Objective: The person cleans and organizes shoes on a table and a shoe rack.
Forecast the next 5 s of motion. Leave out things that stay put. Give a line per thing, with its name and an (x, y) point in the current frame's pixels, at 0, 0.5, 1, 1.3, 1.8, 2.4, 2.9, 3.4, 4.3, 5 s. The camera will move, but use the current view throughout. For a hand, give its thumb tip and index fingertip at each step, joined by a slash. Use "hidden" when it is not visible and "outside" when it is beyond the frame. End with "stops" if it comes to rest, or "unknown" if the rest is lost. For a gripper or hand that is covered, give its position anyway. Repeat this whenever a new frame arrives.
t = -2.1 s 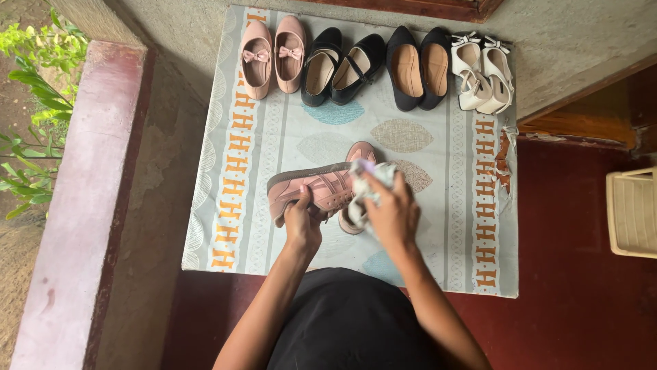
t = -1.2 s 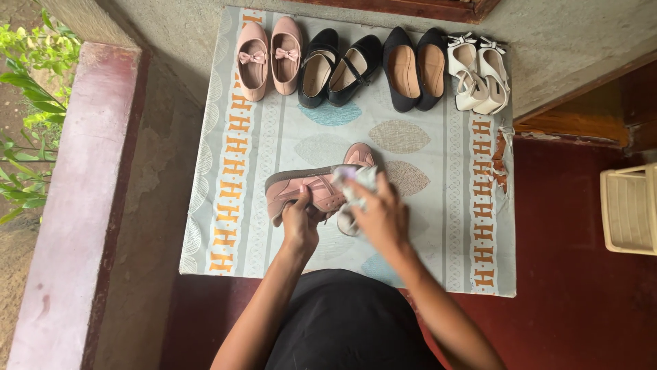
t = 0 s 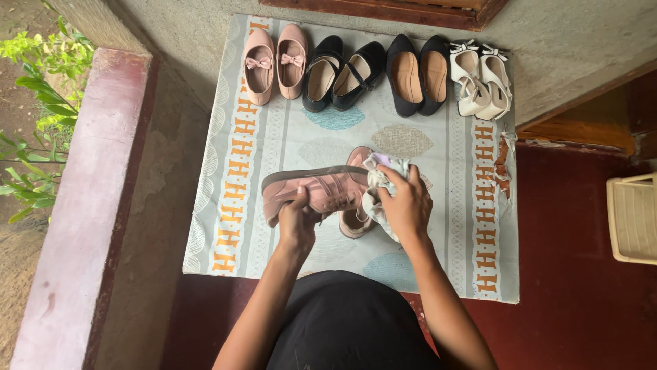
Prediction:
pink lace-up sneaker: (323, 192) (325, 195) (336, 181) (333, 176) (329, 185) (326, 183) (333, 188) (331, 188) (340, 173) (345, 162)
crumpled white cloth: (383, 187) (357, 190) (339, 208) (346, 201) (377, 177) (364, 186) (357, 193) (356, 193) (389, 184) (348, 215)
left hand: (302, 187)/(313, 192) (299, 196)/(314, 191) (300, 194)/(313, 191) (299, 194)/(310, 190) (297, 189)/(304, 183) (303, 175)/(321, 181) (321, 176)/(337, 189) (315, 172)/(335, 179) (302, 187)/(320, 180) (310, 178)/(332, 171)
right hand: (378, 190)/(380, 166) (354, 208)/(350, 179) (339, 227)/(330, 200) (345, 219)/(337, 192) (372, 189)/(372, 163) (365, 198)/(363, 172) (359, 210)/(356, 180) (357, 210)/(353, 182) (375, 197)/(381, 173) (344, 230)/(343, 206)

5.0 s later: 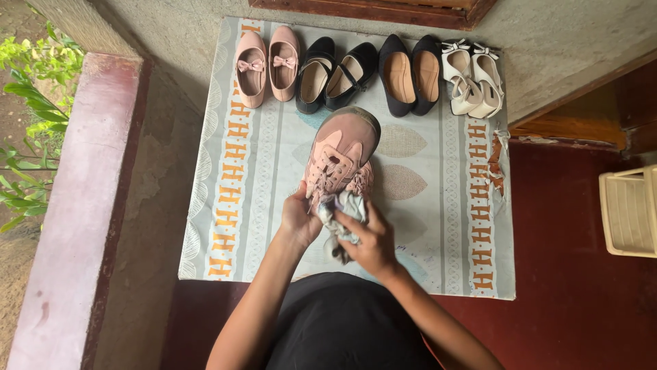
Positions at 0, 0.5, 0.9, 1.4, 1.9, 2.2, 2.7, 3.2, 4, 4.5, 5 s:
pink lace-up sneaker: (339, 164) (344, 165) (337, 177) (320, 198) (317, 198) (316, 199) (320, 182) (320, 182) (308, 189) stops
pink lace-up sneaker: (359, 187) (359, 187) (359, 187) (359, 187) (359, 187) (359, 187) (359, 187) (359, 187) (359, 187) (355, 197) (332, 206)
crumpled white cloth: (343, 218) (344, 213) (411, 166) (378, 192) (367, 200) (344, 183) (371, 181) (361, 183) (388, 234) (373, 239) (343, 262)
left hand: (304, 181)/(326, 174) (307, 186)/(328, 181) (302, 184)/(317, 172) (302, 177)/(314, 188) (305, 179)/(315, 185) (314, 178)/(319, 187) (301, 176)/(317, 179) (297, 179)/(311, 182) (288, 195)/(298, 186) (300, 208)/(301, 200) (318, 227)/(309, 214)
right hand: (339, 233)/(338, 209) (342, 228)/(340, 204) (411, 171)/(423, 146) (384, 201)/(375, 179) (374, 205)/(358, 189) (349, 191)/(336, 169) (354, 197)/(349, 168) (360, 194)/(355, 166) (380, 220)/(390, 209) (358, 223)/(371, 218) (327, 243)/(338, 236)

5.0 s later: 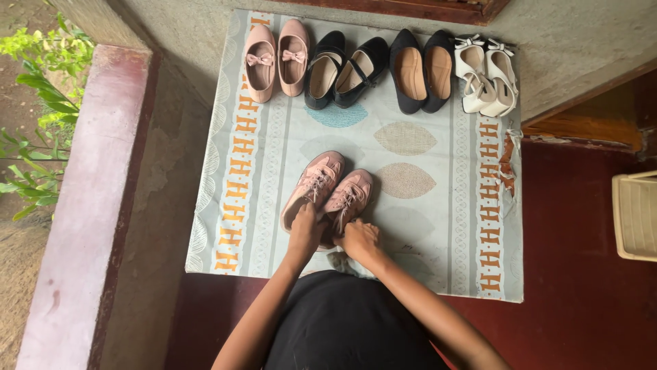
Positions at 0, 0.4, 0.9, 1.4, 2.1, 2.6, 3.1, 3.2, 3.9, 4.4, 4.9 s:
pink lace-up sneaker: (314, 188) (316, 189) (329, 192) stops
pink lace-up sneaker: (345, 206) (342, 209) (351, 218) (351, 222) (344, 229) (343, 231) (345, 230) (344, 229) (348, 226) stops
crumpled white cloth: (349, 259) (378, 237) (346, 226) (352, 232) (356, 185) (359, 188) (302, 195) (305, 195) (354, 178) (355, 178) (365, 189)
left hand: (325, 224)/(316, 211) (309, 217)/(314, 201) (316, 218)/(327, 200) (316, 219)/(326, 200) (317, 219)/(324, 204) (317, 217)/(325, 206) (319, 216)/(324, 210) (322, 214)/(328, 204) (317, 217)/(326, 203) stops
right hand: (334, 240)/(345, 233) (359, 228)/(371, 220) (344, 233)/(339, 214) (349, 239)/(343, 223) (354, 188)/(346, 172) (356, 191)/(344, 178) (297, 200)/(278, 190) (298, 205)/(281, 188) (355, 181)/(338, 171) (356, 182)/(343, 170) (366, 198)/(354, 178)

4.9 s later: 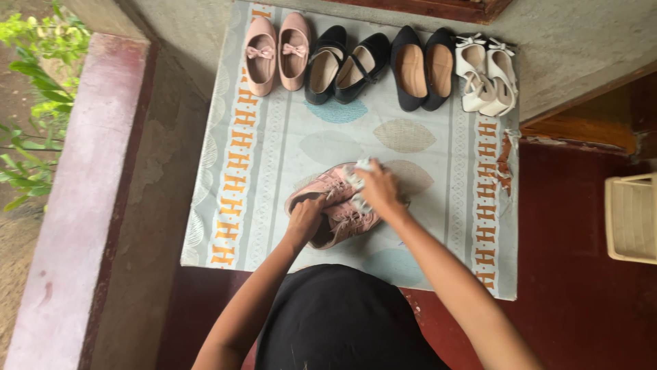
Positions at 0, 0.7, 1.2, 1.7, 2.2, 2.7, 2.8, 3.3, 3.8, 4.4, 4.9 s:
crumpled white cloth: (361, 183) (345, 242) (319, 254) (381, 231) (376, 221) (320, 194) (322, 192) (309, 183) (330, 184) (370, 184) (384, 231)
right hand: (363, 192)/(351, 172) (349, 252)/(338, 228) (324, 266)/(301, 254) (377, 247)/(370, 226) (376, 234)/(372, 209) (325, 196)/(303, 183) (331, 194)/(305, 185) (309, 184)/(292, 181) (339, 183)/(315, 181) (377, 191)/(359, 176) (380, 244)/(369, 225)

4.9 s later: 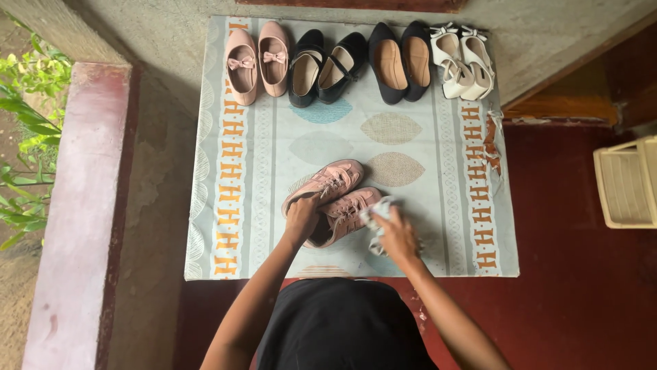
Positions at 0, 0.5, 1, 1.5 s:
crumpled white cloth: (382, 223) (372, 215) (371, 217) (418, 210)
right hand: (380, 236)/(367, 218) (375, 231)/(362, 209) (377, 229)/(366, 208) (408, 211)/(421, 186)

